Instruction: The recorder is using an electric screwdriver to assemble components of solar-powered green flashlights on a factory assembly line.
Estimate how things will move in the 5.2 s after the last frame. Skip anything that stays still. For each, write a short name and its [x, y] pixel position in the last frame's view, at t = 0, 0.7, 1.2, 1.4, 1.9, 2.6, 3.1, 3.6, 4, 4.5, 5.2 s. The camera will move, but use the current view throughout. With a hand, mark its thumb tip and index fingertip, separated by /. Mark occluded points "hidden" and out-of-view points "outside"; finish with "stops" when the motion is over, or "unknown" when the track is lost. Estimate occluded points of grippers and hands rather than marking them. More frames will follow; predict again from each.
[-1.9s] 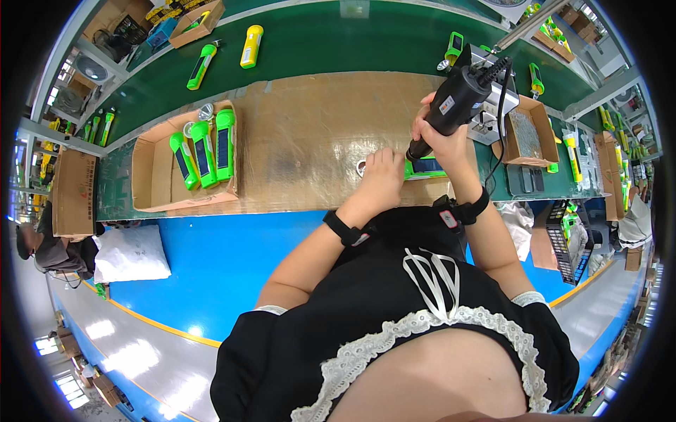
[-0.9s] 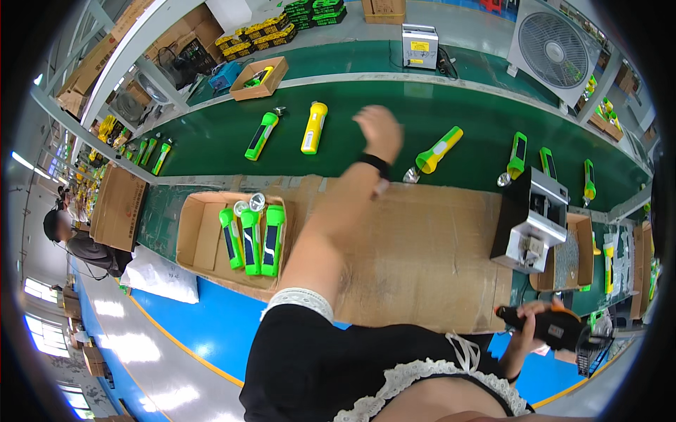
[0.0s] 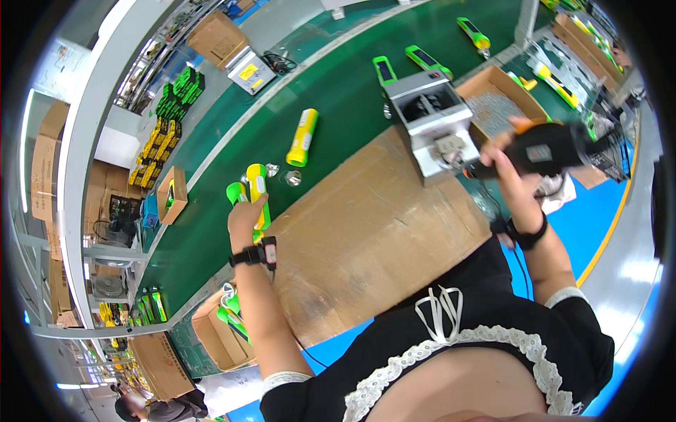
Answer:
black electric screwdriver: [537, 151] [465, 88] [492, 100] [468, 91] [518, 221] [521, 222] [516, 207] [507, 203] [477, 197] [490, 206] [493, 216]
green and yellow solar flashlight: [259, 196] [368, 255] [415, 259] [421, 273] [411, 249] [409, 247] [407, 242] [408, 243] [410, 250] stops
green and yellow solar flashlight: [239, 203] [340, 279] stops
left hand: [266, 194]/[252, 212] [378, 267]/[357, 246] [416, 263]/[404, 252] [423, 269]/[416, 258] [424, 250]/[408, 229] [428, 251]/[409, 231] [423, 244]/[405, 230] [425, 246]/[406, 231] [431, 252]/[410, 234] [447, 239]/[434, 222] [448, 240]/[437, 223]
right hand: [492, 152]/[509, 115] [444, 110]/[449, 97] [463, 112]/[472, 87] [445, 115]/[446, 91] [478, 229]/[488, 195] [482, 228]/[494, 190] [478, 208]/[496, 172] [467, 212]/[481, 175] [447, 217]/[446, 196] [455, 220]/[461, 192] [452, 226]/[463, 195]

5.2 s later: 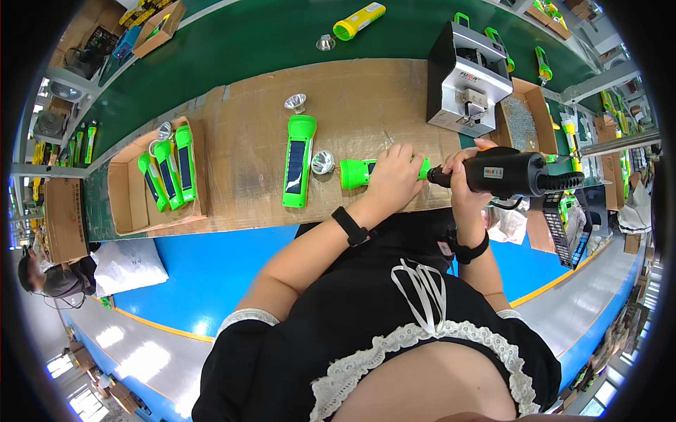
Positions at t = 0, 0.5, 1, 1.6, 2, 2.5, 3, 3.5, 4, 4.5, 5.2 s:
black electric screwdriver: [496, 173] [522, 165] [537, 82] [524, 156] [486, 136] [484, 121] [541, 95] [527, 151] [499, 179] [485, 168] [549, 124]
green and yellow solar flashlight: [384, 171] [385, 170] [383, 173] [383, 175] [386, 170] [385, 166] [383, 171] [416, 175] [408, 173] [409, 170] [419, 173]
left hand: [422, 184]/[422, 160] [424, 181]/[423, 157] [419, 182]/[419, 158] [422, 184]/[419, 159] [423, 182]/[419, 157] [425, 177]/[419, 154] [373, 183]/[367, 153] [403, 188]/[400, 163] [406, 187]/[403, 162] [407, 186]/[399, 160] [397, 186]/[399, 160]
right hand: [451, 161]/[478, 137] [485, 155]/[507, 129] [507, 73]/[519, 58] [481, 146]/[500, 119] [447, 136]/[462, 113] [448, 126]/[461, 101] [512, 82]/[532, 69] [487, 142]/[505, 115] [453, 173]/[476, 138] [434, 163]/[455, 138] [519, 104]/[541, 90]

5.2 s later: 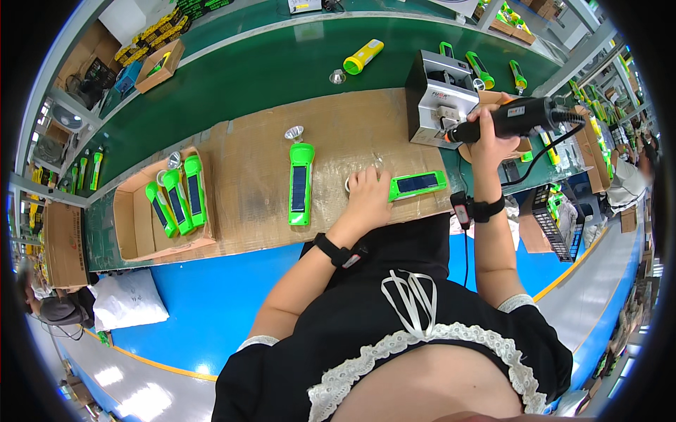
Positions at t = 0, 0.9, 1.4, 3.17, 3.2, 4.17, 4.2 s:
black electric screwdriver: [511, 119] [511, 115] [485, 114] [444, 141] [443, 140] [505, 162] [502, 158]
green and yellow solar flashlight: [408, 187] [409, 187] [408, 189] [398, 198] [398, 197] [352, 78] [348, 70]
left hand: [389, 201]/[388, 178] [391, 202]/[389, 178] [390, 202]/[390, 178] [392, 204]/[388, 181] [392, 204]/[387, 180] [363, 115]/[334, 103] [365, 100]/[333, 90]
right hand: [483, 108]/[500, 93] [485, 102]/[502, 90] [462, 108]/[476, 93] [409, 152]/[420, 129] [407, 152]/[417, 129] [472, 156]/[492, 134] [469, 152]/[488, 131]

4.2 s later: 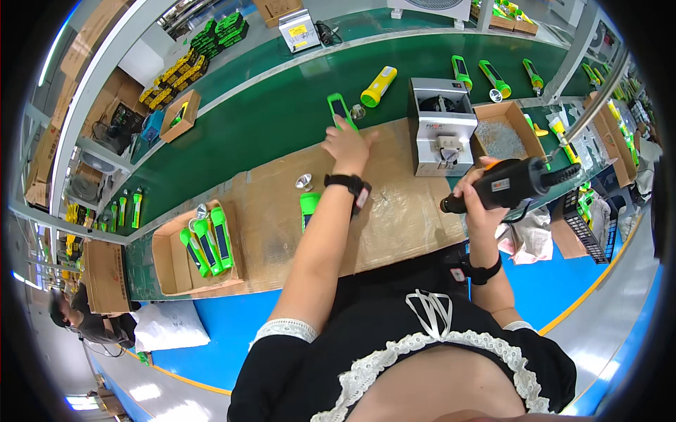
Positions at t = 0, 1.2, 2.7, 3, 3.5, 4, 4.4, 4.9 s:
black electric screwdriver: [500, 186] [498, 194] [481, 174] [506, 117] [480, 130] [467, 160] [462, 155] [446, 155]
green and yellow solar flashlight: [341, 114] [352, 97] stops
green and yellow solar flashlight: [308, 216] [388, 219] [388, 212] [389, 223] stops
left hand: [371, 133]/[340, 128] [403, 229]/[396, 204] [425, 219]/[422, 196] [426, 222]/[415, 203] stops
right hand: [463, 185]/[484, 158] [458, 198]/[473, 168] [444, 186]/[458, 160] [474, 117]/[492, 98] [451, 144]/[456, 121] [432, 172]/[441, 147] [431, 169]/[440, 144] [417, 174]/[421, 155]

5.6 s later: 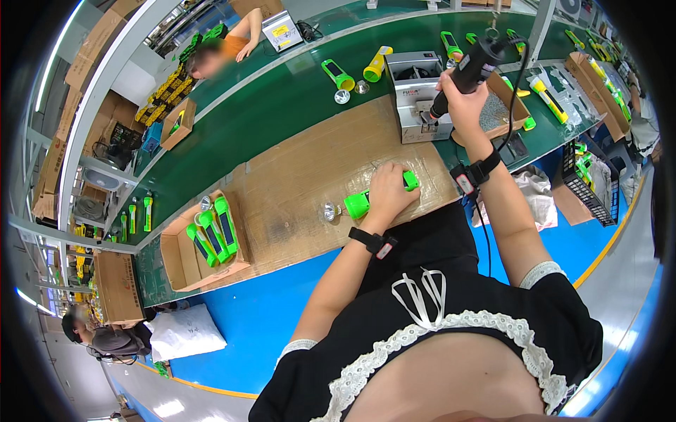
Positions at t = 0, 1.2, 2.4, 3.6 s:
black electric screwdriver: [471, 71] [407, 162] [476, 74] [395, 129]
left hand: [416, 187]/[406, 172] [379, 206]/[364, 187] [371, 210]/[361, 189] [370, 213]/[364, 190]
right hand: [444, 76]/[455, 56] [374, 180]/[379, 149] [444, 78]/[460, 60] [366, 155]/[368, 127]

